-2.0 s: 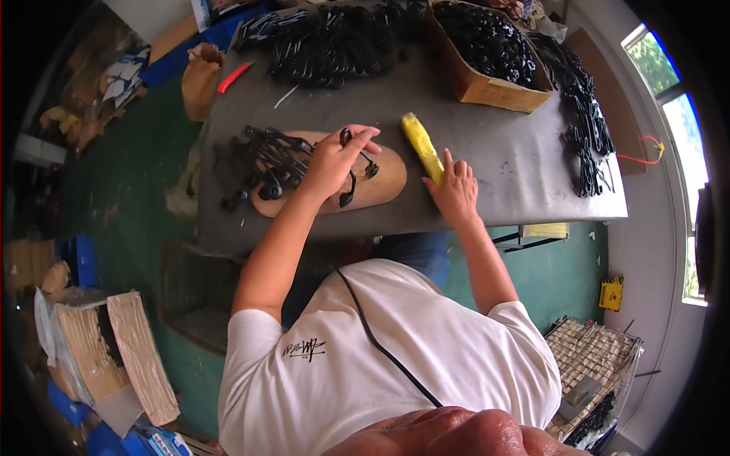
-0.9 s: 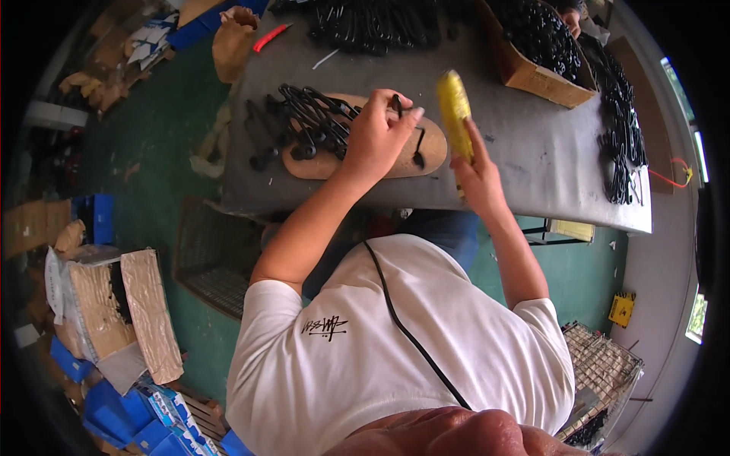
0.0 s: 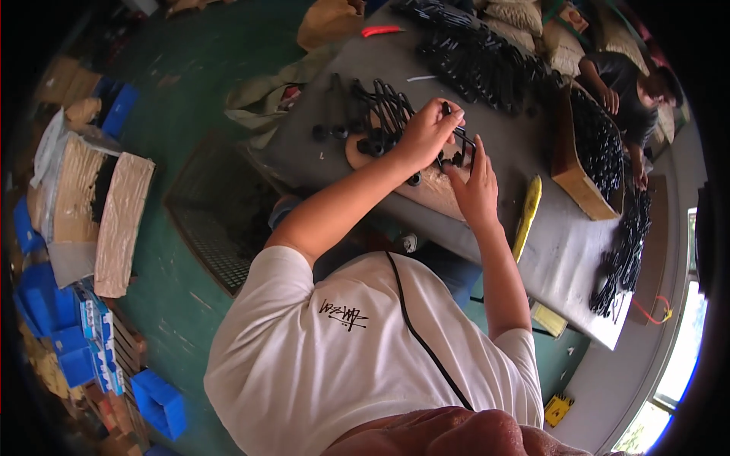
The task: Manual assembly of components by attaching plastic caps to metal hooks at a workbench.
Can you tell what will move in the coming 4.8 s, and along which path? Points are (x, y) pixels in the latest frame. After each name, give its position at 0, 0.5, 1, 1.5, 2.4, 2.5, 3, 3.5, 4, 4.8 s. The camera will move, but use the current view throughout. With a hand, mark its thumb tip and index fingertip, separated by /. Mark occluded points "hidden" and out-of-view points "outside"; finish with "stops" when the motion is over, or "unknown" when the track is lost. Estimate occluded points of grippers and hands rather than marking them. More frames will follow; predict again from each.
yellow wrapped stick: (527, 218) (527, 218) (527, 218) (527, 218) (527, 218) (527, 218) (527, 218) (527, 218) (538, 221) (564, 262)
bunch of capped black hooks: (379, 120) (391, 129) (370, 119) (390, 119) (362, 126) (307, 148) (233, 238) hidden hidden hidden
left hand: (457, 113)/(457, 114) (374, 86)/(368, 74) (338, 93)/(338, 103) (373, 100)/(377, 105) (357, 133)/(369, 126) (313, 155)/(326, 143) (234, 243)/(238, 240) (228, 209)/(232, 208) (252, 139)/(247, 124) (405, 149)/(418, 124)
right hand: (450, 169)/(475, 138) (400, 139)/(419, 111) (381, 122)/(405, 105) (391, 116)/(406, 99) (382, 135)/(383, 95) (337, 150)/(327, 109) (227, 243)/(207, 211) (333, 201)/(326, 177) (519, 216)/(541, 205) (549, 267)/(565, 258)

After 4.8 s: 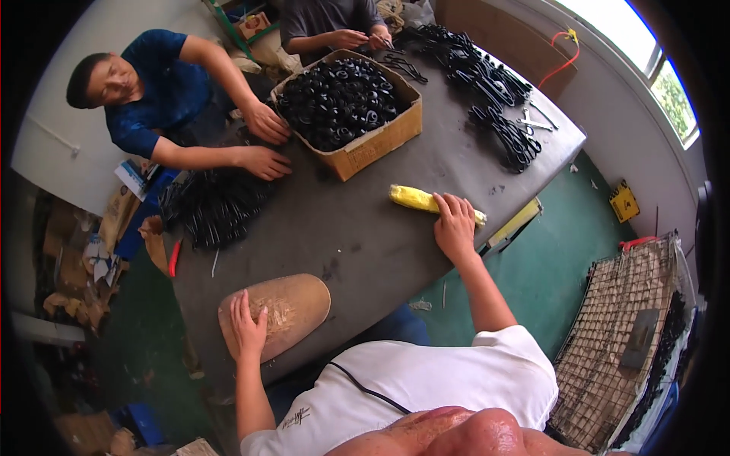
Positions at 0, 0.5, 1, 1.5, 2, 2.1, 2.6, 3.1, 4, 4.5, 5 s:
yellow wrapped stick: (437, 205) (430, 203) (415, 218) stops
oval wooden board: (275, 316) (275, 316) (275, 316) (275, 316) (275, 316) (275, 316) (262, 323) (245, 338) stops
bunch of bare black hooks: hidden hidden hidden (256, 180) (267, 178) (269, 195) (327, 213) (298, 254) stops
handful of black plastic caps: hidden hidden hidden hidden hidden hidden hidden hidden hidden (366, 80) (340, 225)
left hand: (262, 311)/(245, 292) (268, 307)/(249, 294) (260, 319)/(239, 310) (261, 322)/(248, 315) (261, 320)/(245, 311) (264, 320)/(243, 310) (263, 328)/(241, 314) (236, 346)/(218, 332) (240, 340)/(221, 328) (236, 343)/(218, 330) (237, 336)/(217, 325)
right hand: (440, 218)/(438, 194) (442, 204)/(446, 187) (267, 198)/(262, 180) (263, 173)/(275, 161) (267, 172)/(279, 162) (271, 182)/(285, 172) (336, 194)/(338, 188) (298, 240)/(310, 228) (341, 96)/(338, 77) (352, 86)/(358, 75) (343, 228)/(336, 218)

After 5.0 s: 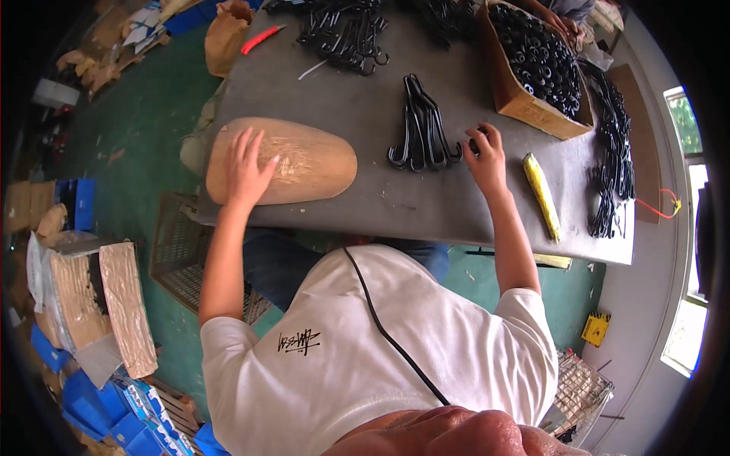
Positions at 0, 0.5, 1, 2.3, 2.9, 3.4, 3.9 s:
black metal double hook: hidden hidden hidden (376, 142) (365, 157) (349, 153) (299, 142)
black plastic cap: hidden hidden (394, 157) (346, 166) (352, 185) (321, 181) hidden
left hand: (273, 157)/(261, 132) (420, 188)/(430, 158) (396, 161)/(402, 146) (331, 161)/(340, 159) (345, 179)/(354, 174) (313, 161)/(320, 172) (280, 149)/(272, 147)
right hand: (466, 144)/(469, 132) (475, 143)/(489, 116) (394, 175)/(405, 139) (391, 148)/(391, 152) (379, 161)/(381, 164) (355, 170)/(360, 171) (461, 134)/(473, 121)

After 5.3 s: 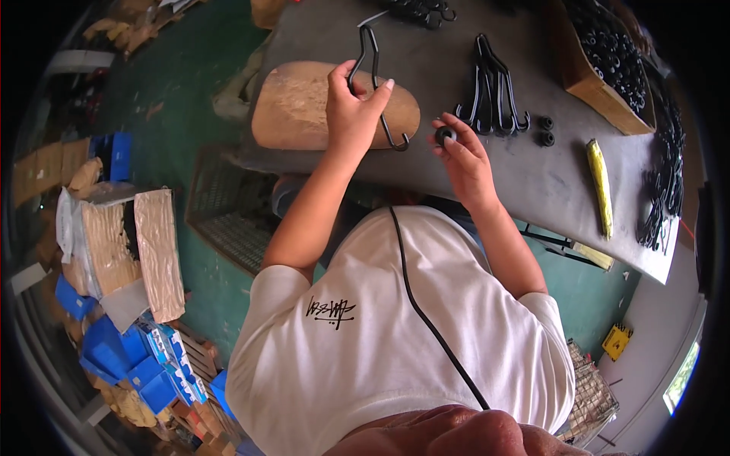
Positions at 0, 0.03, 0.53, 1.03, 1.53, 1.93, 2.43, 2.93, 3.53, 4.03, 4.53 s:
black metal double hook: (370, 87) (370, 87) (379, 90) (380, 100) (390, 99) (391, 99) (373, 104) (326, 42) stops
black metal double hook: hidden hidden hidden hidden hidden hidden hidden hidden (536, 64) (573, 185) (551, 149)
black plastic cap: (445, 136) (446, 136) (412, 133) (414, 134) (420, 139) (417, 143) (396, 143) (341, 65) stops
black plastic cap: hidden hidden hidden hidden hidden hidden hidden hidden hidden (543, 134) (505, 105)
left hand: (388, 85)/(352, 66) (389, 86)/(353, 66) (404, 97)/(366, 77) (399, 95)/(372, 84) (408, 96)/(378, 83) (416, 99)/(381, 78) (398, 99)/(371, 87) (336, 34)/(315, 21) (461, 96)/(463, 71) (538, 128)/(548, 128) (493, 94)/(501, 96)
right hand: (448, 138)/(444, 119) (447, 138)/(444, 119) (404, 142)/(415, 124) (405, 142)/(415, 126) (411, 144)/(421, 127) (413, 147)/(418, 131) (392, 146)/(397, 127) (501, 93)/(511, 83) (532, 94)/(542, 92) (571, 198)/(571, 192) (560, 171)/(559, 158)

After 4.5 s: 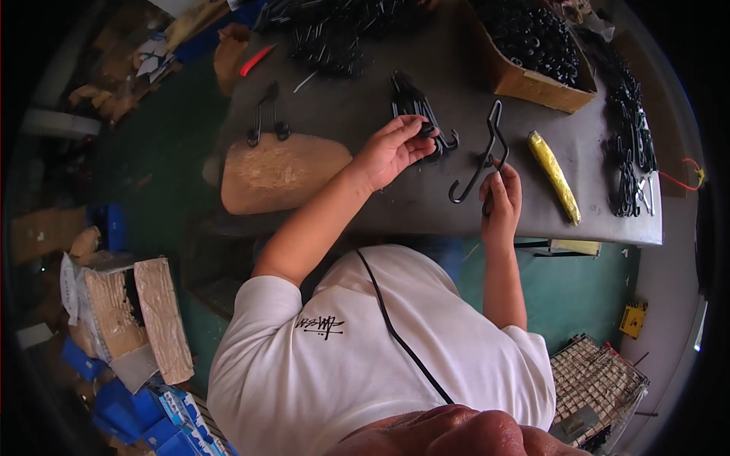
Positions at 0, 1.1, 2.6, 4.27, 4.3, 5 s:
black metal double hook: (486, 156) (393, 153) (323, 146) (320, 164) (321, 163) (274, 115)
black plastic cap: (428, 130) (368, 182) hidden hidden hidden hidden
black plastic cap: hidden (484, 160) (353, 177) (338, 197) (340, 196) (283, 142)
left hand: (413, 123)/(423, 122) (366, 173)/(373, 165) (343, 145)/(315, 129) (338, 157)/(322, 147) (338, 158)/(323, 147) (280, 113)/(257, 99)
right hand: (499, 175)/(497, 162) (401, 164)/(404, 155) (355, 183)/(358, 167) (342, 203)/(340, 181) (342, 203)/(339, 182) (481, 95)/(498, 75)

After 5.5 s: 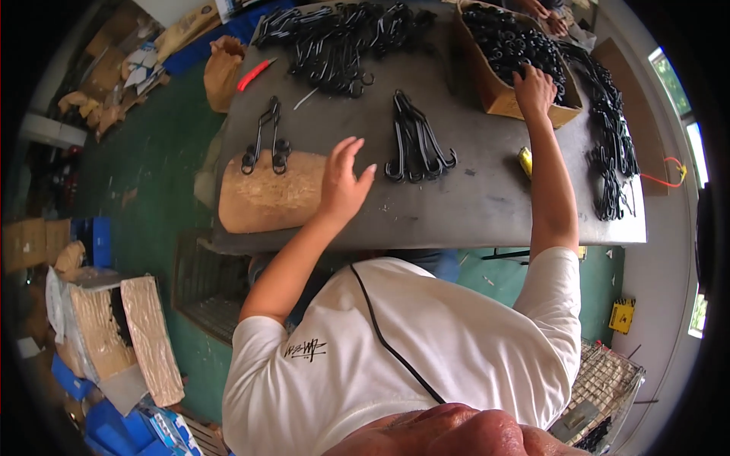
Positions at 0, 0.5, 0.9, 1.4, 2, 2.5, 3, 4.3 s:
black metal double hook: hidden hidden (420, 132) (402, 135) (383, 162) (372, 172) (358, 175) (313, 164)
black plastic cap: hidden (375, 171) (360, 181) (361, 178) (352, 186) (354, 197) (336, 202) hidden
left hand: (371, 168)/(361, 141) (376, 174)/(374, 160) (356, 177)/(354, 167) (346, 176)/(361, 170) (338, 183)/(344, 178) (350, 195)/(350, 185) (329, 186)/(333, 194) (328, 158)/(302, 150)
right hand: (516, 73)/(524, 65) (387, 190)/(385, 163) (428, 140)/(434, 136) (415, 142)/(418, 135) (393, 167)/(389, 163) (382, 174)/(381, 168) (362, 188)/(365, 183) (474, 106)/(465, 93)

